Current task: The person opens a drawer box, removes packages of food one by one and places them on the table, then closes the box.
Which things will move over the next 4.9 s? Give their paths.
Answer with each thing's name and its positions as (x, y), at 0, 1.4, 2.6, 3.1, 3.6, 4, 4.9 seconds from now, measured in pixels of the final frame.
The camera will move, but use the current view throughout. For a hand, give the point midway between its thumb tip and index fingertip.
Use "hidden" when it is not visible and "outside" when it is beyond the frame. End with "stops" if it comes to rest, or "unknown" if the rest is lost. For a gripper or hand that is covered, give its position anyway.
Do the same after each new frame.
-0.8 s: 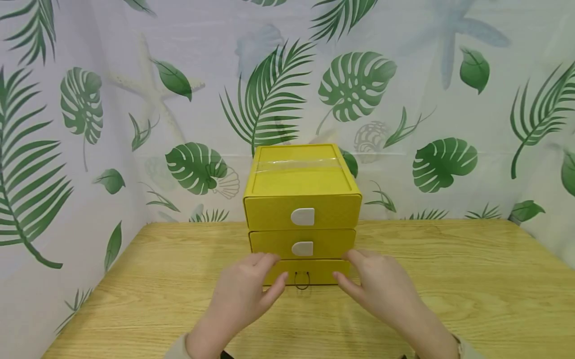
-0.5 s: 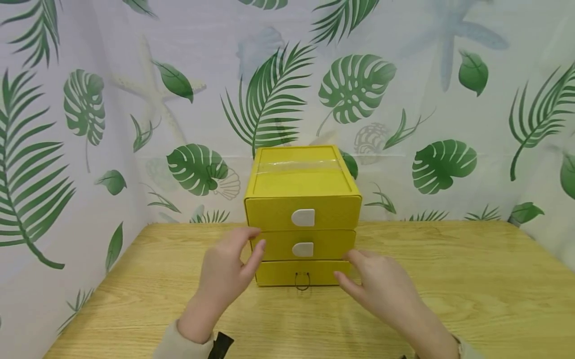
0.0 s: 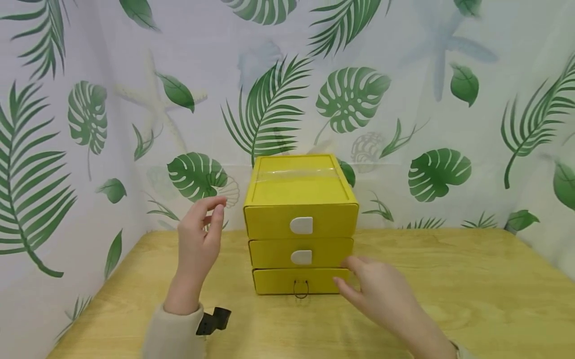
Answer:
left hand: (239, 202) (257, 202) stops
right hand: (343, 267) (328, 235) (305, 222) stops

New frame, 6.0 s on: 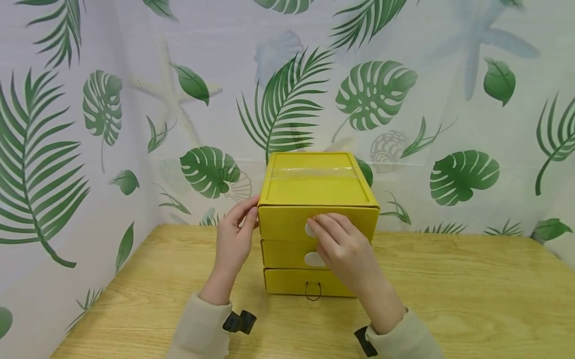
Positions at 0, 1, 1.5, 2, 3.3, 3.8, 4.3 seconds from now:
yellow top drawer with white handle: (316, 223) (317, 225) (318, 228) (319, 229) (319, 233) (320, 235) (321, 240)
right hand: (320, 223) (320, 226) (321, 230) (321, 231) (321, 240) (322, 243) (323, 249)

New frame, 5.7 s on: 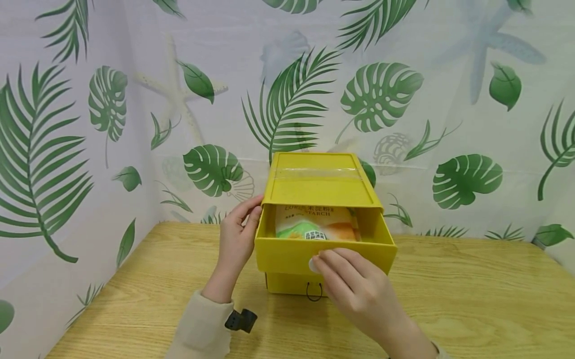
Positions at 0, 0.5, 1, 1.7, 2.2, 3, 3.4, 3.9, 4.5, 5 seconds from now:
yellow top drawer with white handle: (324, 246) (325, 249) (327, 251) (327, 255) (329, 258) (328, 263) (329, 265) (330, 268) (330, 271) (330, 272)
right hand: (326, 257) (326, 262) (326, 265) (327, 274) (328, 278) (329, 289) (328, 294) (327, 300) (326, 307) (325, 311)

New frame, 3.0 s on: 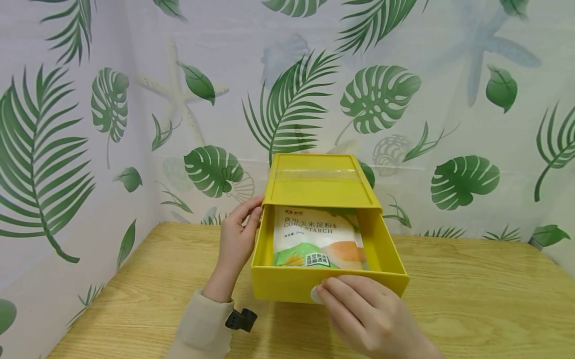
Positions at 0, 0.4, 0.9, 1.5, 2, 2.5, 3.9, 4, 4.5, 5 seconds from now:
yellow top drawer with white handle: (328, 262) (328, 265) (330, 267) (330, 271) stops
right hand: (329, 288) (328, 293) (327, 299) (327, 305) (325, 309) (325, 311) (321, 325) (325, 319) (345, 289) (359, 266)

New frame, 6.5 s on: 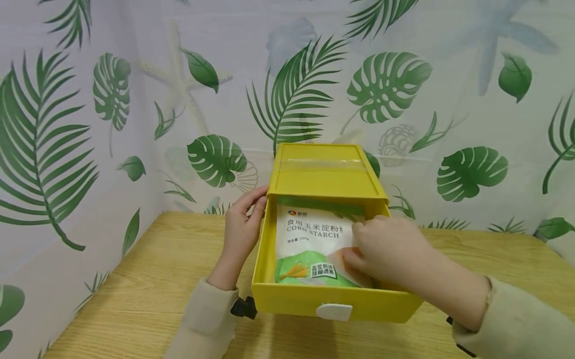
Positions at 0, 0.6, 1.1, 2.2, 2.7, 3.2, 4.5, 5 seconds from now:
right hand: (360, 243) (360, 249) (357, 253) (343, 245) (340, 238) (345, 231) (336, 245) (336, 239)

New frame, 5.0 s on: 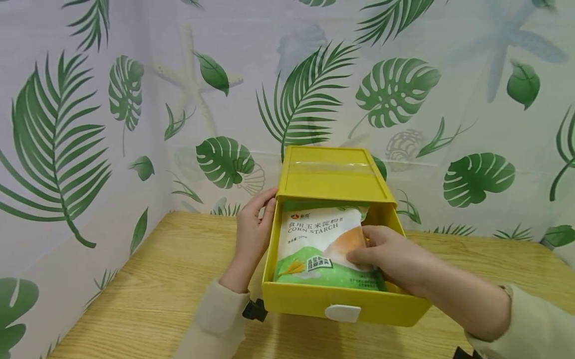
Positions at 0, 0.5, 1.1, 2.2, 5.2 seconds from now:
white and green corn starch bag: (326, 246) (330, 244) (341, 239) hidden (455, 259)
right hand: (344, 242) (351, 231) (364, 217) unknown

